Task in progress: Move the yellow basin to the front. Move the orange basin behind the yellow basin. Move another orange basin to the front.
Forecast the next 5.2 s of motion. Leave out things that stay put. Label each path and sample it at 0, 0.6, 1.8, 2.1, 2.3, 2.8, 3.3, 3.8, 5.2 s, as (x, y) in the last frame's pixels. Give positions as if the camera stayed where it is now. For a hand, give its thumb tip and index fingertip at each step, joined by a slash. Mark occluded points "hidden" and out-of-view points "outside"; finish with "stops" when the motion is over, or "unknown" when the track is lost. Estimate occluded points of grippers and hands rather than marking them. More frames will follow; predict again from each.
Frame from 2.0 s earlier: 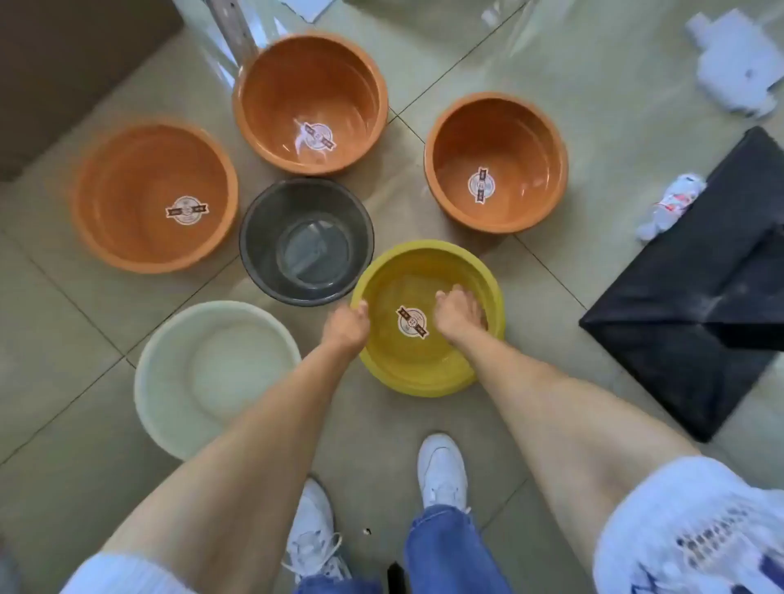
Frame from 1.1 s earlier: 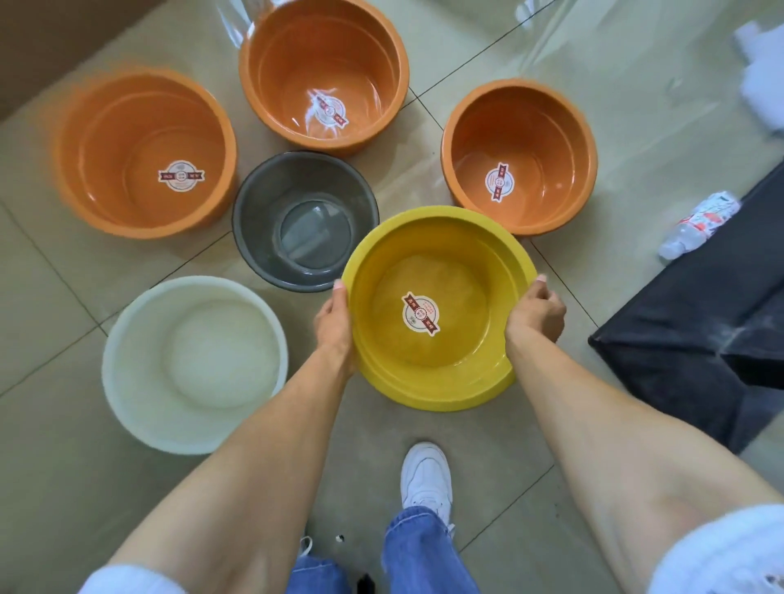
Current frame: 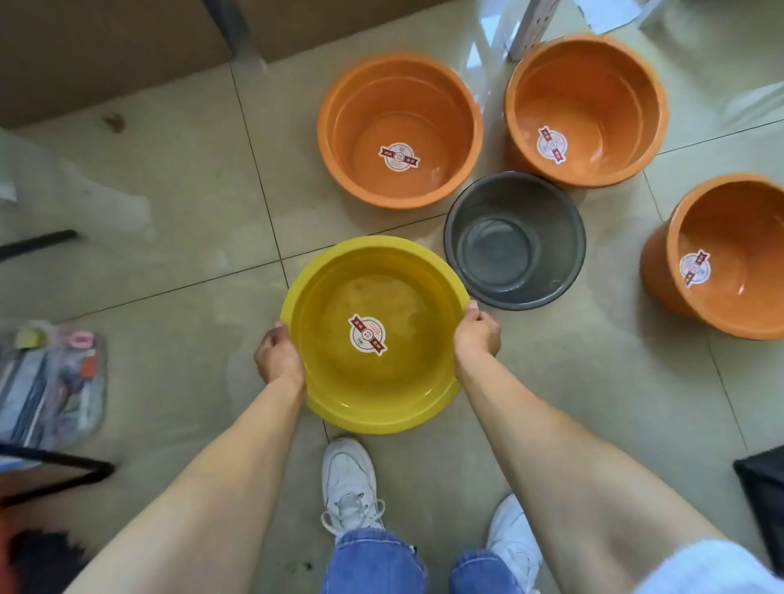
orange basin: (399, 131) (399, 131) (390, 143) (368, 213) (363, 287) (369, 345) (374, 360) stops
left hand: (278, 323)/(295, 328) (295, 276)/(302, 274) (286, 135)/(310, 148) (245, 206)/(275, 220) (233, 282)/(255, 296) (276, 337)/(286, 340) (326, 266)/(330, 269) (508, 149)/(501, 158) (461, 116)/(480, 124)
right hand: (476, 304)/(463, 315) (466, 267)/(462, 277) (494, 94)/(477, 116) (493, 142)/(464, 171) (491, 213)/(462, 240) (465, 310)/(449, 322) (493, 288)/(486, 289) (627, 171)/(613, 181) (694, 120)/(661, 129)

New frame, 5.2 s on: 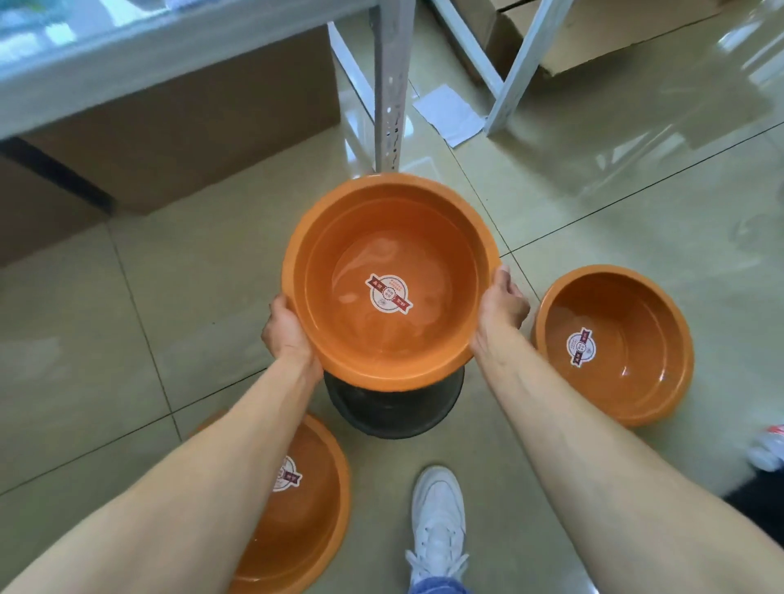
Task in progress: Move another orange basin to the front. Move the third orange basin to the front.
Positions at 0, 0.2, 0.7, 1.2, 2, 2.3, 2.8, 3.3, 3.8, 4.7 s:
orange basin: (391, 282) (334, 347) (206, 518) (236, 518) (250, 474) (250, 474) (250, 474) (250, 474) (250, 474) hidden
orange basin: (614, 345) (614, 345) (614, 345) (614, 345) (614, 345) (614, 345) (603, 343) (592, 357) (464, 363) (226, 503)
left hand: (286, 297)/(307, 300) (210, 354)/(243, 355) (69, 535)/(105, 544) (136, 543)/(151, 536) (405, 393)/(416, 403) (518, 357)/(522, 370) (562, 315)/(536, 306) (526, 316)/(522, 324) (353, 343)/(377, 361) (86, 557)/(118, 556)
right hand: (502, 267)/(476, 278) (458, 320)/(430, 345) (346, 447)/(321, 477) (347, 469)/(330, 502) (460, 406)/(447, 412) (603, 382)/(576, 388) (696, 388)/(675, 398) (691, 401)/(667, 400) (596, 371)/(559, 388) (343, 459)/(337, 467)

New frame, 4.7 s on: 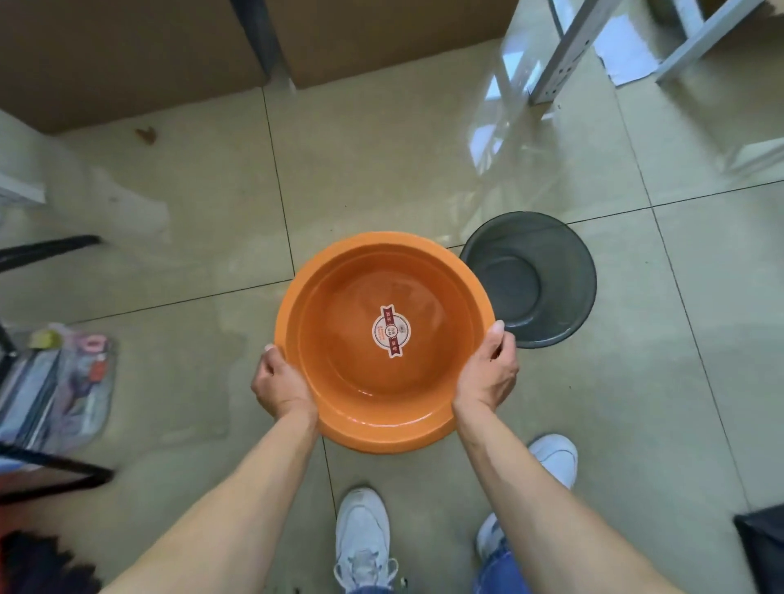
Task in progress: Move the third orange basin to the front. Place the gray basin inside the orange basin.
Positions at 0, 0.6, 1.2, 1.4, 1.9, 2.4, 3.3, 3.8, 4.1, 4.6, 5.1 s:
orange basin: (385, 342) (379, 363) (382, 355) (382, 355) (382, 355) (382, 355) (382, 355) (383, 362) (367, 334) (240, 261) (173, 220)
translucent gray basin: (529, 279) (529, 279) (529, 279) (544, 272) (563, 250) (426, 300) (379, 361) (379, 359) (363, 329) (234, 258) (170, 218)
left hand: (268, 348)/(289, 358) (285, 363)/(289, 357) (471, 258)/(467, 252) (478, 247)/(454, 246) (469, 238)/(474, 243) (313, 295)/(329, 314) (296, 366)/(290, 369) (316, 360)/(309, 363) (286, 332)/(288, 340) (150, 274)/(161, 282) (105, 238)/(103, 234)
right hand: (508, 326)/(488, 339) (479, 345)/(470, 346) (589, 297)/(582, 305) (610, 293)/(588, 304) (631, 262)/(602, 268) (527, 281)/(505, 296) (459, 339)/(474, 338) (449, 323)/(452, 350) (435, 288)/(440, 316) (308, 215)/(319, 244) (245, 189)/(247, 207)

